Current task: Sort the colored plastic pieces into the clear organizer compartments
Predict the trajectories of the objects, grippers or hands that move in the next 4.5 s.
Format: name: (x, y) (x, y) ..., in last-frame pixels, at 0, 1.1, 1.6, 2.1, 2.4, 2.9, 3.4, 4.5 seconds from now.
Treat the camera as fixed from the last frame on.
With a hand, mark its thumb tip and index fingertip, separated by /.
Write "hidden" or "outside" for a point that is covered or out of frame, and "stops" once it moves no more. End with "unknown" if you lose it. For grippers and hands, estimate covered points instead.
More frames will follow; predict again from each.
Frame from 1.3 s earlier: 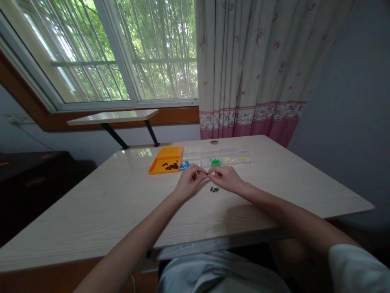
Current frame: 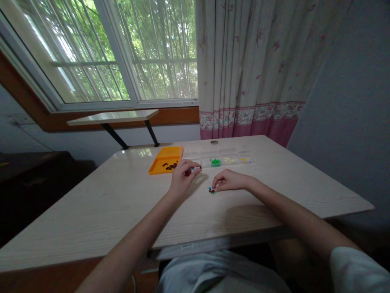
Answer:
dark brown plastic piece: (200, 168) (176, 163) hidden hidden hidden hidden hidden hidden
dark brown plastic piece: (213, 190) (213, 187) (210, 176) (208, 178) (208, 178) (199, 167) (199, 166) hidden
green plastic piece: (218, 188) (218, 188) (218, 188) (218, 188) (218, 188) (217, 188) (216, 188) (212, 177)
left hand: (201, 169)/(201, 168) (175, 163)/(174, 162) (205, 179)/(206, 179) (207, 181)/(208, 178) (207, 180)/(208, 179) (198, 169)/(198, 167) (197, 169)/(197, 167) (187, 168)/(188, 167)
right hand: (216, 192)/(213, 190) (216, 189)/(213, 189) (210, 179)/(210, 177) (209, 180)/(211, 175) (209, 178)/(211, 174) (219, 190)/(219, 188) (218, 191)/(217, 188) (212, 178)/(214, 179)

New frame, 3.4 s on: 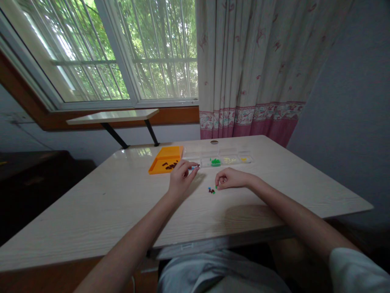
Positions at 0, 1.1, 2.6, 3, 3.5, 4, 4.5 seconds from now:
green plastic piece: (216, 187) (212, 176) (206, 178) (212, 166) (220, 158) (220, 160) hidden
left hand: (197, 169)/(197, 166) (187, 167)/(188, 166) (204, 178)/(205, 179) (205, 181)/(209, 180) (205, 185)/(215, 185) (206, 185)/(209, 187) (207, 180)/(209, 181)
right hand: (218, 190)/(217, 188) (212, 177)/(214, 178) (210, 177)/(209, 177) (215, 169)/(213, 169) (222, 159)/(221, 158) (222, 161)/(220, 160) (221, 158)/(219, 157)

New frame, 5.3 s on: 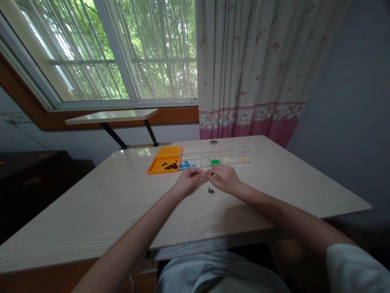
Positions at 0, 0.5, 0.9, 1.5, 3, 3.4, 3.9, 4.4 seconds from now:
green plastic piece: (205, 173) (205, 174) (206, 174) (218, 161) hidden hidden hidden hidden
green plastic piece: hidden hidden hidden (205, 189) (205, 173) (206, 173) (219, 160) (220, 159)
left hand: (207, 175)/(206, 176) (207, 175)/(206, 178) (207, 175)/(206, 177) (203, 189)/(206, 189) (205, 174)/(205, 175) (206, 175)/(205, 175) (207, 186)/(210, 184) (206, 189)/(211, 190)
right hand: (209, 176)/(207, 175) (209, 177)/(208, 176) (209, 176)/(208, 175) (220, 164)/(218, 163) (208, 174)/(208, 174) (209, 176)/(207, 175) (221, 164)/(218, 163) (222, 162)/(221, 160)

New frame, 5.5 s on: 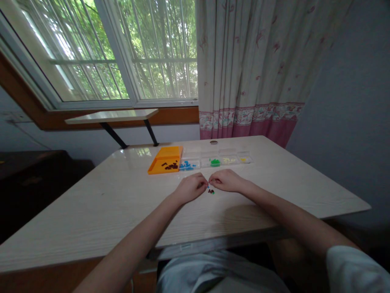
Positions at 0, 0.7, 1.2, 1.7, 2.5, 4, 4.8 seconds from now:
blue plastic piece: (208, 185) (208, 182) (207, 180) (201, 170) (193, 163) hidden hidden
dark brown plastic piece: (212, 191) (212, 191) (212, 191) (212, 191) (211, 189) (206, 172) (198, 166)
left hand: (206, 186)/(207, 187) (206, 183)/(207, 184) (207, 181)/(206, 181) (200, 171)/(200, 171) (192, 164)/(191, 163) (204, 176)/(205, 173) (197, 169)/(198, 167)
right hand: (213, 182)/(210, 184) (212, 183)/(209, 182) (213, 180)/(210, 179) (212, 189)/(213, 187) (214, 189)/(212, 190) (208, 171)/(209, 174) (215, 194)/(213, 194)

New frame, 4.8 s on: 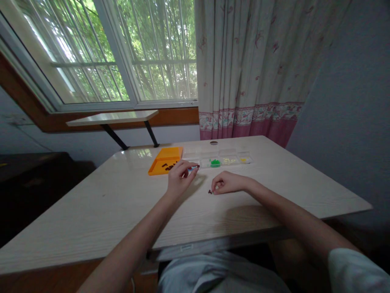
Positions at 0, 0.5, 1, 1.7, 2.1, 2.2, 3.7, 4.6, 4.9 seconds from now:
dark brown plastic piece: (198, 166) (199, 166) (190, 162) hidden hidden hidden hidden hidden hidden
dark brown plastic piece: (211, 192) (211, 190) (209, 188) (209, 178) (208, 178) (207, 178) (192, 162) hidden hidden
dark brown plastic piece: (209, 192) (209, 192) (209, 192) (209, 192) (209, 192) (209, 192) (209, 191) (207, 178) (206, 178)
left hand: (197, 169)/(198, 167) (198, 169)/(198, 166) (190, 165)/(190, 163) (202, 179)/(203, 180) (207, 180)/(207, 181) (206, 179)/(207, 180) (190, 165)/(191, 163) (206, 181)/(205, 180) (205, 181)/(206, 180)
right hand: (215, 194)/(213, 194) (213, 194)/(210, 192) (213, 190)/(210, 191) (212, 180)/(210, 179) (210, 179)/(207, 176) (210, 180)/(207, 176) (210, 192)/(209, 189) (207, 178)/(208, 180) (207, 178)/(208, 179)

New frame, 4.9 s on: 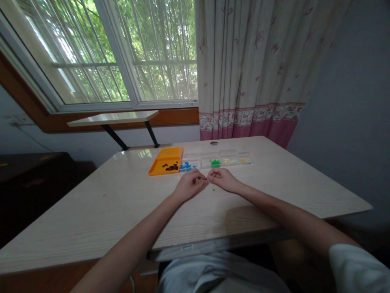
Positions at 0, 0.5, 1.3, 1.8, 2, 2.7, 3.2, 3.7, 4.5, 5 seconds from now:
dark brown plastic piece: (206, 179) (199, 171) (183, 160) hidden hidden hidden hidden hidden hidden hidden
green plastic piece: (214, 190) (214, 190) (213, 191) (210, 178) (208, 179) (206, 180) (205, 178) (214, 163) (216, 161) hidden
left hand: (205, 181)/(206, 181) (198, 173)/(198, 172) (182, 162)/(182, 162) (192, 174)/(193, 174) (205, 182)/(206, 182) (203, 182)/(205, 182) (204, 180)/(204, 180) (202, 180)/(203, 180) (199, 182)/(201, 183) (193, 181)/(195, 182)
right hand: (207, 178)/(208, 180) (212, 182)/(212, 183) (216, 192)/(213, 191) (211, 180)/(210, 180) (209, 178)/(209, 178) (207, 181)/(207, 181) (208, 180)/(207, 178) (217, 165)/(215, 164) (218, 162)/(216, 162) (216, 159)/(213, 157)

